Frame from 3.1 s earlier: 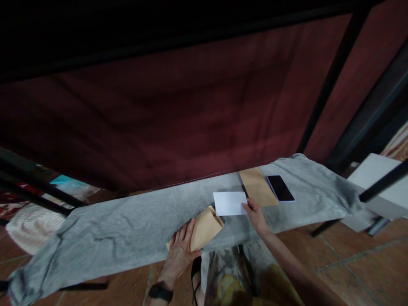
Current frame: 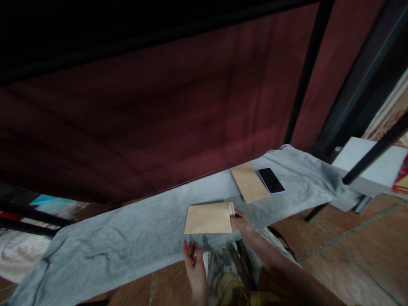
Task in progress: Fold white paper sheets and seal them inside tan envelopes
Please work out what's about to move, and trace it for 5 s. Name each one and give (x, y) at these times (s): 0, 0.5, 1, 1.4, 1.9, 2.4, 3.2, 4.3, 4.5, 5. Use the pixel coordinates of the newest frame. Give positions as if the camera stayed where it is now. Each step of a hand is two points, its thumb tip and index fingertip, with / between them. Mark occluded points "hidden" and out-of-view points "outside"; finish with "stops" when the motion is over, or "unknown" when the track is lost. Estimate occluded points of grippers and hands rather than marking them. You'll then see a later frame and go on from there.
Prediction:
small tan envelope: (208, 218) (212, 213) (215, 202) stops
left hand: (199, 246)/(189, 238) (228, 231)/(222, 227) (212, 222)/(208, 212) (209, 225)/(209, 214) (209, 229)/(213, 219) (218, 207)/(217, 197) (223, 208)/(222, 196) (224, 230)/(226, 215) (224, 230)/(226, 214) (223, 229)/(227, 218)
right hand: (227, 216)/(229, 218) (229, 217)/(228, 215) (228, 215)/(231, 218) (232, 220)/(228, 215) (231, 219)/(225, 217) (231, 219)/(225, 216) (231, 220)/(224, 216) (211, 192)/(209, 184) (213, 198)/(208, 191) (225, 220)/(218, 209)

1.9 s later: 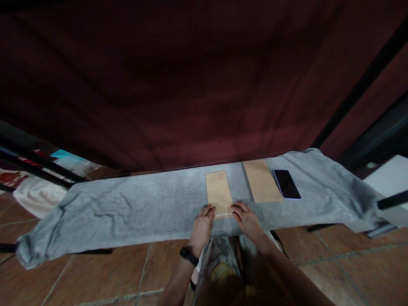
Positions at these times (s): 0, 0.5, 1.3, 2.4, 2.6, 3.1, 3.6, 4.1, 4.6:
left hand: (211, 217)/(217, 209) (224, 199)/(224, 188) (228, 201)/(230, 189) (226, 222)/(232, 208) (226, 222)/(231, 208) (226, 222)/(232, 211) (227, 190)/(228, 182) (225, 199)/(228, 189) (215, 214)/(221, 208)
right hand: (235, 213)/(230, 210) (235, 214)/(229, 209) (235, 214)/(229, 209) (218, 181)/(217, 173) (220, 188)/(216, 180) (229, 213)/(224, 200) (231, 220)/(225, 207) (231, 219)/(225, 206) (232, 210)/(225, 206)

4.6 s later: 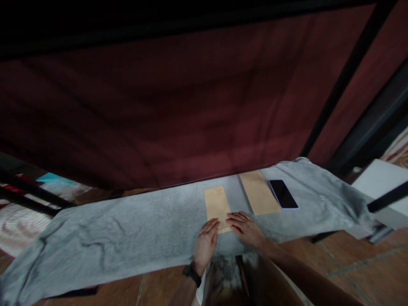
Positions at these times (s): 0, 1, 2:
left hand: (216, 232)/(221, 224) (231, 207)/(228, 197) (212, 231)/(207, 220)
right hand: (233, 226)/(226, 222) (231, 240)/(227, 228) (231, 240)/(228, 225)

